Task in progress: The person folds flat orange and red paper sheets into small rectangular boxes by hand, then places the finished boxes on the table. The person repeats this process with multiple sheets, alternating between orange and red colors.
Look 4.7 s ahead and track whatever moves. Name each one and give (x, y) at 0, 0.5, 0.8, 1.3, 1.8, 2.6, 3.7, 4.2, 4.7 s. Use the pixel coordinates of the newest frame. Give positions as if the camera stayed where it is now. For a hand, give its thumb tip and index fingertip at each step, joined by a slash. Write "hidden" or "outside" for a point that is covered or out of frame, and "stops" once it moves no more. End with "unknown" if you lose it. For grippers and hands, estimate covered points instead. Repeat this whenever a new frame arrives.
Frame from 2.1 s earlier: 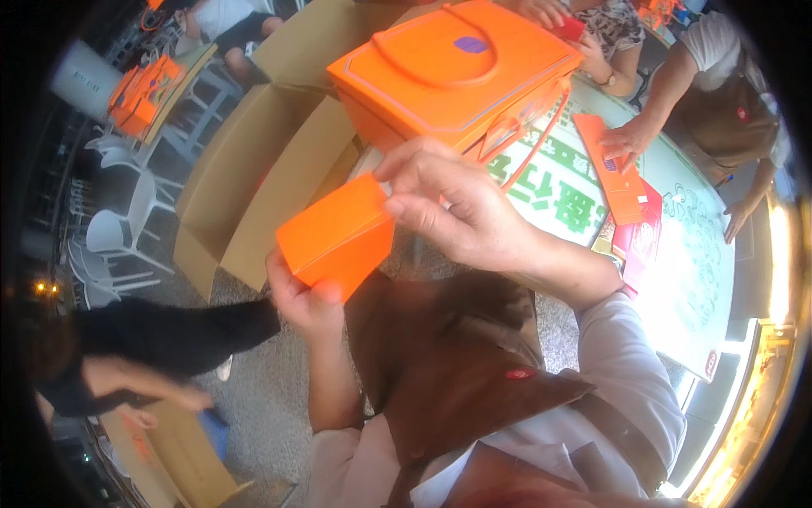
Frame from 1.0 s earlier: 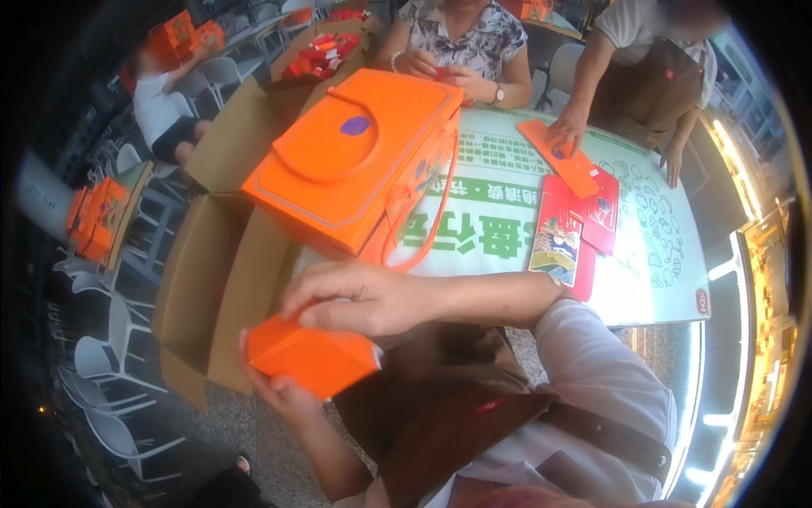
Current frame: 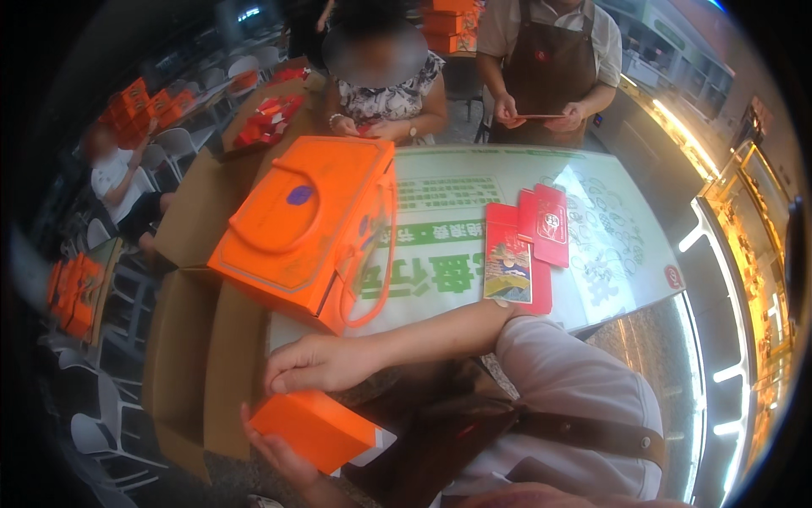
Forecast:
small orange paper box: (315, 429) (302, 422) (303, 417) (306, 413) (302, 419) (315, 436) (323, 443) stops
left hand: (261, 443)/(244, 403) (248, 441)/(235, 406) (251, 437)/(237, 407) (255, 438)/(245, 411) (262, 455)/(256, 434) (275, 442)/(262, 413) (268, 435)/(264, 423) (275, 437)/(272, 424) (282, 439)/(263, 414)
right hand: (281, 389)/(273, 393) (288, 413)/(248, 375) (286, 406)/(248, 372) (287, 402)/(250, 375) (298, 408)/(262, 388) (308, 415)/(272, 409) (313, 422)/(279, 418) (314, 422)/(285, 417) (309, 418)/(281, 411)

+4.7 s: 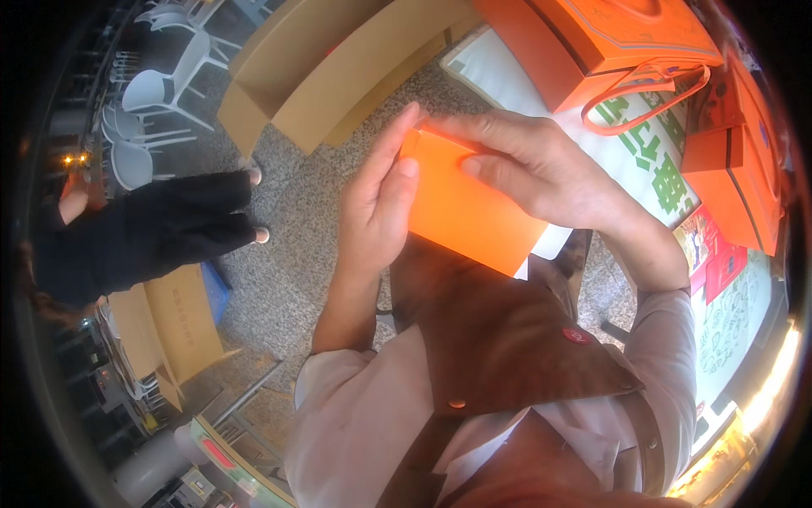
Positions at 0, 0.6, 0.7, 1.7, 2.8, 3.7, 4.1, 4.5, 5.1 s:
small orange paper box: (469, 203) (447, 228) (449, 229) (462, 242) (464, 224) (436, 203) (425, 195) (436, 194) (302, 20)
left hand: (411, 159)/(411, 113) (420, 155)/(428, 141) (427, 157)/(434, 151) (444, 158)/(452, 171) (411, 210)/(437, 165) (415, 206)/(408, 135) (392, 178)/(393, 127) (405, 183)/(412, 166) (362, 53)/(356, 54)
right hand: (477, 163)/(447, 127) (490, 144)/(475, 133) (489, 149)/(475, 141) (498, 168)/(483, 161) (521, 169)/(500, 165) (485, 197)/(477, 177) (480, 173)/(467, 150) (461, 149)/(455, 116) (477, 182)/(480, 151)

